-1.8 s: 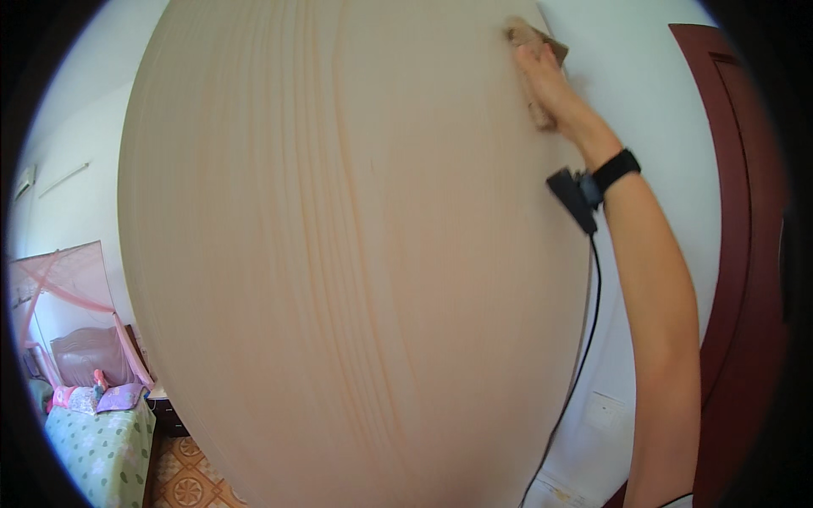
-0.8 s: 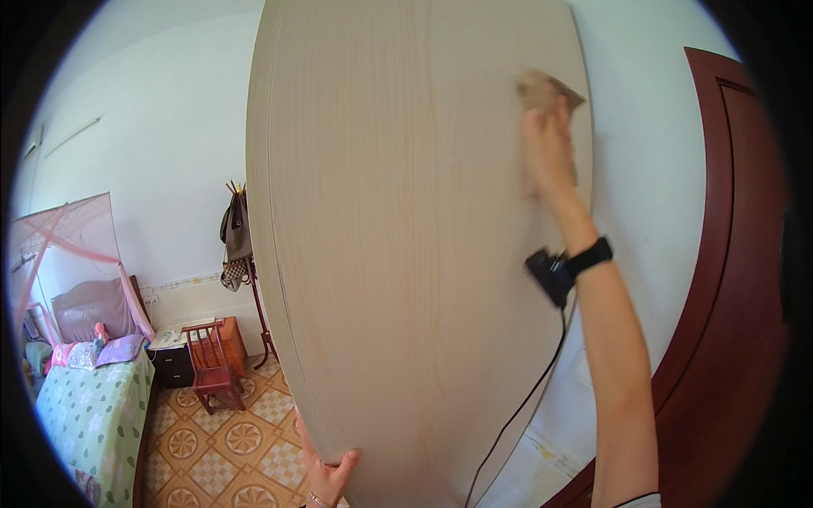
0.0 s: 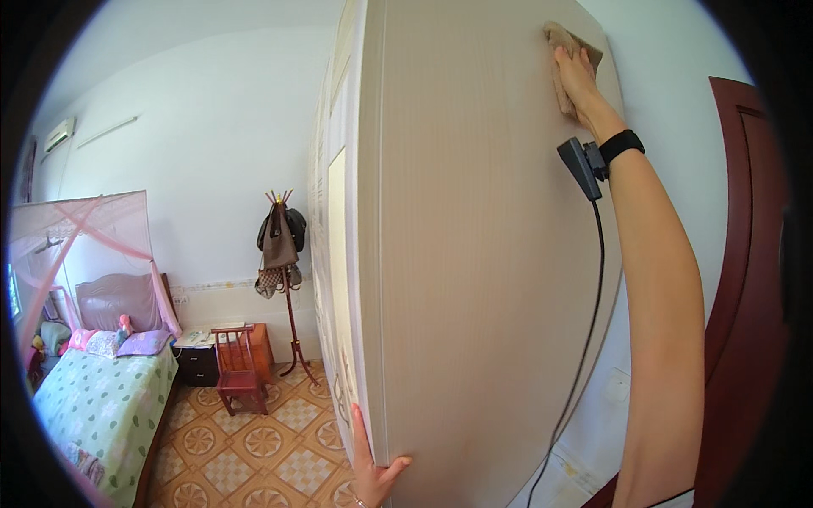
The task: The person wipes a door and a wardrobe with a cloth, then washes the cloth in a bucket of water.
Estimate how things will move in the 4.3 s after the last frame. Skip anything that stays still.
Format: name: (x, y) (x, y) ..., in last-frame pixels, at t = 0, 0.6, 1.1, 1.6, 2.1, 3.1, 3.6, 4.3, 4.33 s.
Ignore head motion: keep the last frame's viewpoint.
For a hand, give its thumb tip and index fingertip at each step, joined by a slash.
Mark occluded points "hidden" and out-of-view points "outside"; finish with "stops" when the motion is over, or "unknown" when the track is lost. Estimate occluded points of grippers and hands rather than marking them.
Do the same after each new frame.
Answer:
brown cleaning cloth: (569, 63) (420, 426) (558, 178) (433, 473) (513, 336) (516, 404) (566, 365) (547, 358) (555, 354)
left hand: (406, 454)/(359, 417) (384, 457)/(353, 416) (371, 463)/(354, 432) (357, 462)/(362, 443) (373, 462)/(335, 434) (334, 466)/(296, 446) (326, 472)/(287, 451) (357, 466)/(315, 447) (361, 465)/(320, 447)
right hand: (548, 52)/(560, 39) (400, 449)/(377, 435) (554, 155)/(567, 126) (405, 485)/(403, 472) (484, 362)/(510, 320) (492, 421)/(511, 393) (557, 378)/(573, 355) (524, 385)/(541, 355) (529, 376)/(544, 346)

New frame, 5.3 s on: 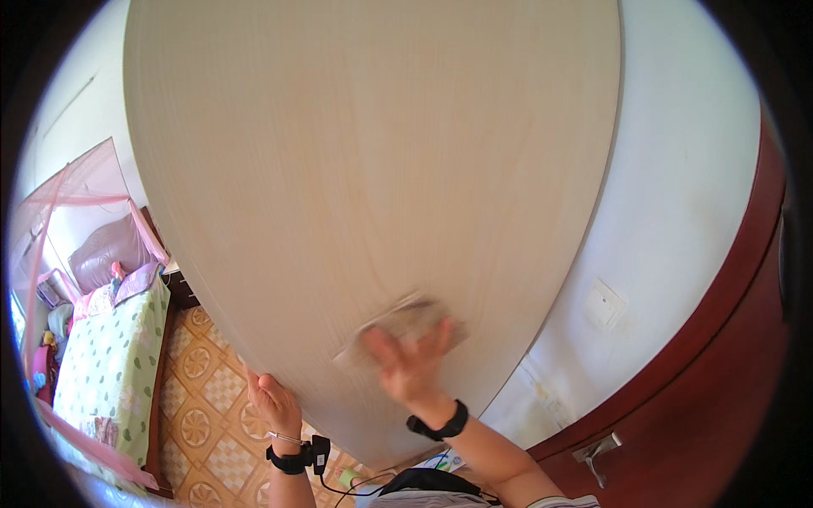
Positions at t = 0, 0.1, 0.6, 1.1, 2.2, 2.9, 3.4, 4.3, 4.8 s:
brown cleaning cloth: (401, 330) (471, 283) (387, 240) (538, 136) outside (484, 217) (409, 324) (565, 214) (532, 322)
left hand: (259, 384)/(250, 348) (259, 378)/(251, 346) (273, 381)/(247, 351) (282, 384)/(261, 353) (329, 377)/(262, 344) (334, 404)/(272, 352) (284, 356)/(245, 342) stops
right hand: (362, 361)/(349, 343) (422, 321)/(438, 285) (376, 246)/(392, 180) (518, 181)/(532, 132) outside (459, 269)/(444, 229) (394, 347)/(384, 332) (544, 213)/(569, 189) (517, 322)/(535, 323)

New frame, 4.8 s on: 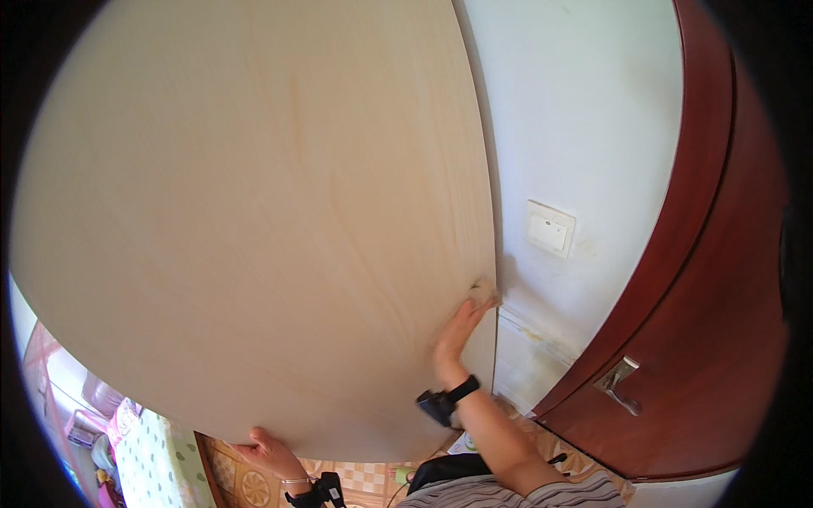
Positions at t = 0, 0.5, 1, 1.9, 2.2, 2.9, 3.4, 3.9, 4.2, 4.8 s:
brown cleaning cloth: (481, 296) (441, 294) (434, 369) (425, 338) (276, 234) (59, 250) (288, 417) (214, 337) (342, 424) (387, 285)
left hand: (243, 426)/(218, 425) (246, 435)/(215, 433) (247, 431)/(214, 433) (259, 427)/(240, 425) (273, 423)/(238, 417) (286, 416)/(238, 405) (255, 467)/(256, 436) (269, 467)/(270, 439) (278, 455)/(273, 434) (272, 448)/(287, 450)
right hand: (463, 303)/(486, 295) (423, 315)/(449, 285) (428, 364)/(437, 350) (441, 312)/(441, 304) (250, 281)/(261, 210) (76, 278)/(32, 256) (300, 432)/(271, 436) (230, 378)/(191, 355) (336, 442)/(312, 440) (367, 323)/(395, 273)

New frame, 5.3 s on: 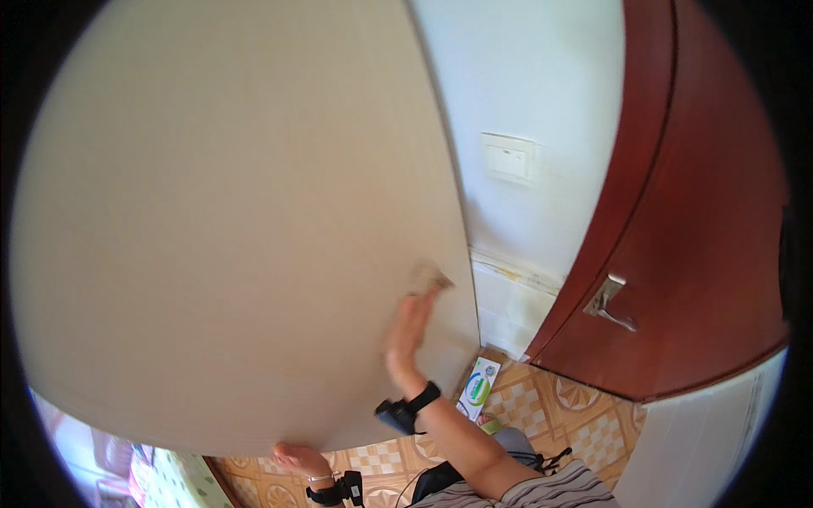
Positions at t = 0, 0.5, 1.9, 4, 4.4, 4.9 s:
brown cleaning cloth: (424, 284) (457, 258) (421, 273) hidden hidden outside
left hand: (282, 436)/(287, 437) (257, 443)/(258, 430) (260, 427)/(271, 423) (321, 413)/(331, 415) (321, 417)/(329, 416) (300, 422)/(273, 398)
right hand: (419, 293)/(442, 277) (448, 272)/(463, 260) (404, 288)/(433, 267) unknown

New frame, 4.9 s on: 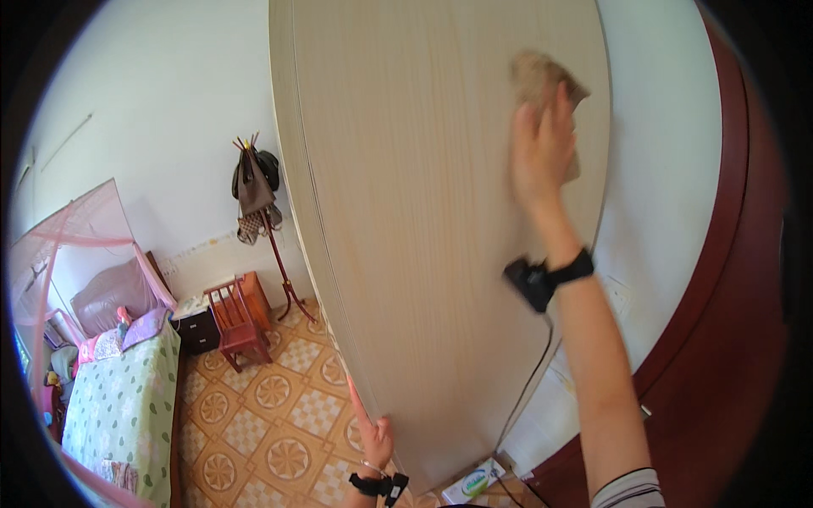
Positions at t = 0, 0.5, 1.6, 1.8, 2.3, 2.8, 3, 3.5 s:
brown cleaning cloth: (549, 99) (437, 386) (522, 392) (512, 406) (437, 452) (503, 427) (479, 429) (493, 439)
left hand: (384, 413)/(360, 387) (388, 457)/(369, 420) (399, 481)/(381, 471) (384, 461)/(373, 451) (379, 465)/(369, 454) (383, 466)/(375, 453) (373, 465)/(367, 453) (370, 468)/(362, 454)
right hand: (522, 111)/(550, 77) (413, 410)/(405, 397) (517, 396)/(533, 387) (505, 412)/(520, 403) (430, 458)/(443, 449) (494, 427)/(506, 423) (470, 435)/(485, 424) (489, 440)/(493, 439)

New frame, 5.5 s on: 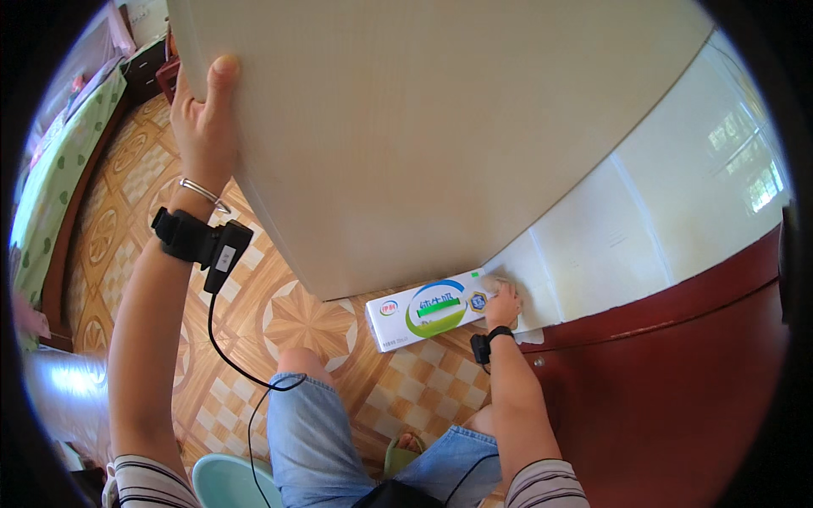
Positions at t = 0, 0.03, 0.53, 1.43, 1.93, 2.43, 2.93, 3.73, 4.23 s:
brown cleaning cloth: (498, 287) (497, 284) (425, 284) (399, 359) (450, 145) (494, 216) (488, 219) (423, 274) (317, 288)
white milk carton box: (432, 310) (433, 310) (425, 308) (412, 361) stops
left hand: (212, 59)/(208, 52) (218, 59)/(212, 50) (220, 57)/(205, 41) (223, 62)/(206, 49) (190, 81)/(212, 83) (149, 97)/(169, 86) (138, 90)/(161, 83) (153, 85)/(172, 91) (172, 81)/(190, 78)
right hand: (488, 296)/(489, 286) (493, 293)/(495, 283) (425, 300)/(419, 286) (401, 361)/(406, 357) (420, 186)/(486, 152) (479, 210)/(504, 214) (482, 216)/(501, 225) (440, 266)/(431, 252) (341, 264)/(324, 254)

